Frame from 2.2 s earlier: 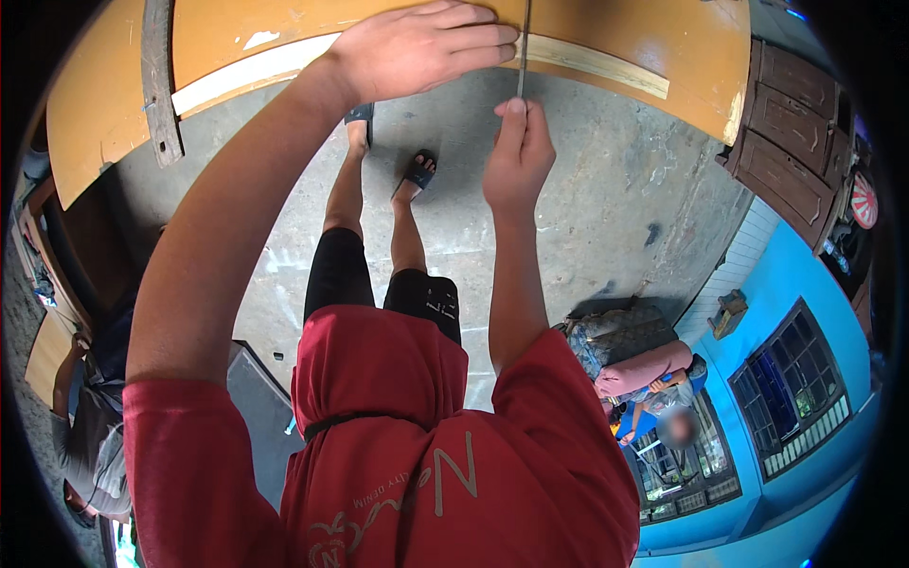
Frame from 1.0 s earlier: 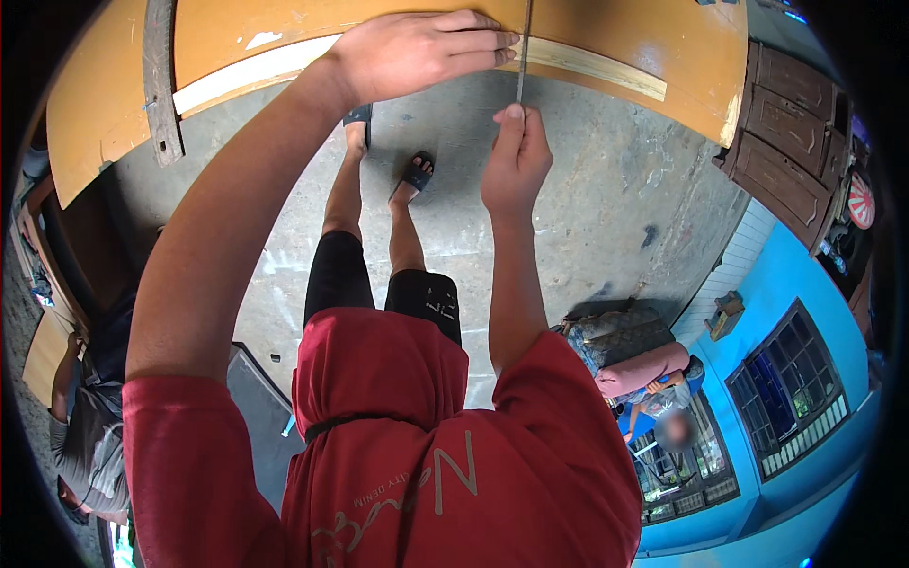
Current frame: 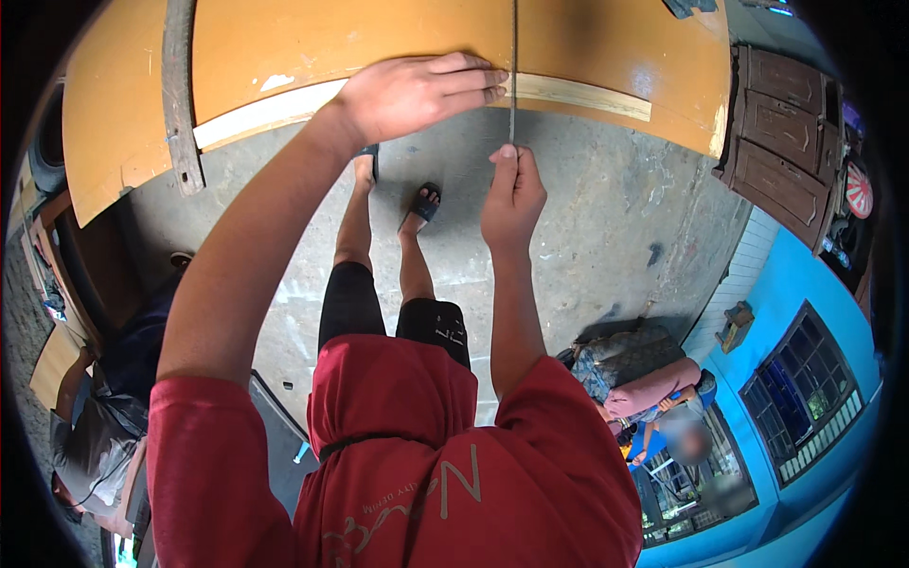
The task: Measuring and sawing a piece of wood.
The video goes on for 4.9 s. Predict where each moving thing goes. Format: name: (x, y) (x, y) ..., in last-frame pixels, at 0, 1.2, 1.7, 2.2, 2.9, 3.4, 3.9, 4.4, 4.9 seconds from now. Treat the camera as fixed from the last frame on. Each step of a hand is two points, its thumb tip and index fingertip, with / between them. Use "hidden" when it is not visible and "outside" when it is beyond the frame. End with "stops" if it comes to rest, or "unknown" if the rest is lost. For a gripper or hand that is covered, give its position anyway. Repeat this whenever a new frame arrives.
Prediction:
thin metal hacksaw blade: (514, 78) (502, 87) (504, 94) (503, 96) (510, 69) (508, 88) (509, 67) (509, 53) (507, 84)
left hand: (448, 103)/(496, 85) (464, 111)/(488, 96) stops
right hand: (509, 146)/(493, 159) (498, 163)/(485, 168) (499, 171)/(487, 175) (495, 176)/(485, 182) (502, 148)/(493, 156) (501, 165)/(491, 173) (502, 146)/(494, 155) (503, 134)/(495, 145) (501, 162)/(494, 177)

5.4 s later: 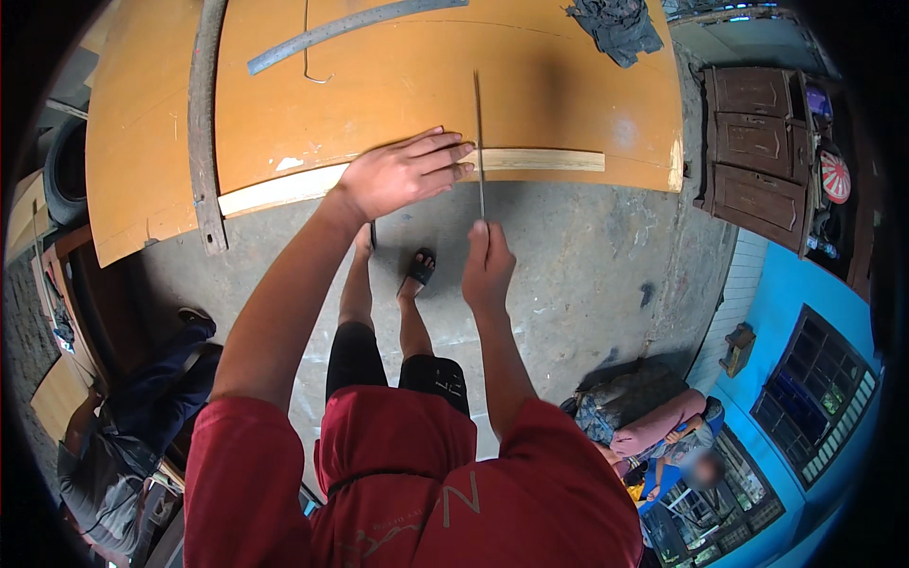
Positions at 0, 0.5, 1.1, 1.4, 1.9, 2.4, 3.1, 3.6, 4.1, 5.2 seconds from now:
thin metal hacksaw blade: (480, 153) (475, 131) (476, 151) (474, 131) (479, 171) (479, 133) (466, 135) (467, 151) (470, 156) (469, 166)
left hand: (443, 184)/(464, 166) (426, 182)/(442, 116) (384, 178)/(427, 125) (387, 175)/(445, 143) (388, 169)/(449, 149) (388, 170)/(449, 152) stops
right hand: (481, 223)/(475, 235) (478, 198)/(476, 215) (480, 221)/(472, 233) (477, 204)/(468, 217) (478, 245)/(470, 253) (476, 206)/(466, 218) (464, 206)/(458, 218) (467, 223)/(463, 234) (468, 228)/(465, 240) (467, 236)/(460, 247)

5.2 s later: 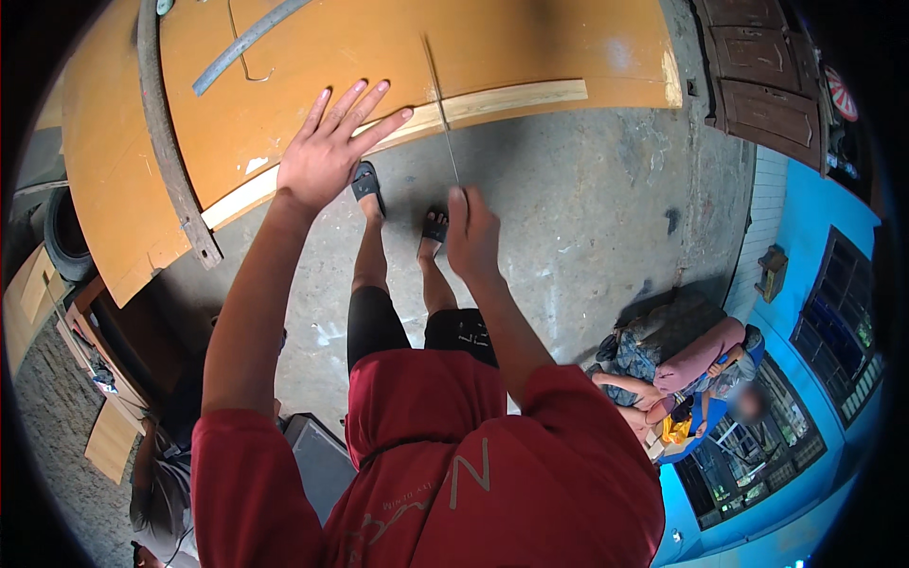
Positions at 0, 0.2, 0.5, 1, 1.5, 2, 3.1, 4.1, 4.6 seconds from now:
thin metal hacksaw blade: (443, 118) (442, 119) (437, 97) (446, 123) (440, 87) (441, 112) (442, 104) (440, 92) (448, 125)
right hand: (456, 191)/(453, 202) (456, 192)/(453, 206) (450, 171)/(450, 182) (458, 198)/(456, 214) (454, 161)/(454, 179) (454, 183)/(453, 201) (455, 180)/(455, 195) (459, 167)/(454, 189) (467, 193)/(460, 223)

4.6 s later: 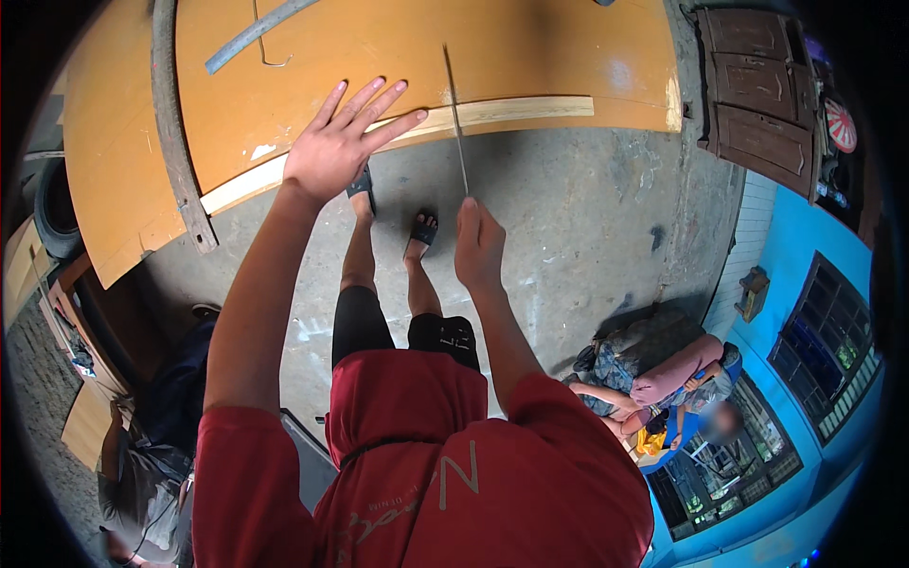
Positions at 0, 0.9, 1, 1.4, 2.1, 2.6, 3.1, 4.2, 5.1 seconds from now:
thin metal hacksaw blade: (457, 128) (456, 85) (456, 103) (457, 115) (457, 114) (462, 118) (456, 85) (457, 96) (460, 115)
right hand: (470, 196)/(460, 225) (469, 161)/(459, 189) (469, 175)/(457, 203) (470, 186)/(459, 206) (471, 185)/(462, 214) (475, 189)/(466, 218) (471, 155)/(463, 186) (472, 167)/(465, 197) (472, 189)/(464, 218)

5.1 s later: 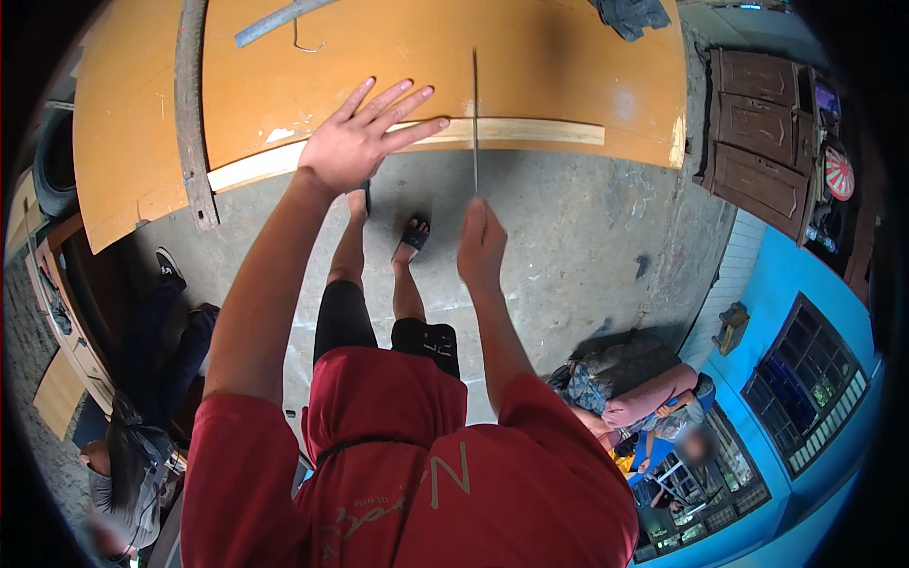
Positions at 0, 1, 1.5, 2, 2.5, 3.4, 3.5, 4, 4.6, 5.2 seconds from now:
thin metal hacksaw blade: (476, 129) (479, 124) (480, 141) (479, 143) (482, 155) (474, 78) stops
right hand: (477, 202)/(466, 229) (481, 196)/(472, 225) (482, 214)/(468, 233) (480, 212)/(471, 241) (479, 222)/(468, 239) (480, 163)/(470, 192) (479, 147)/(469, 176) (482, 147)/(472, 184) (480, 147)/(467, 169) (481, 152)/(467, 174)

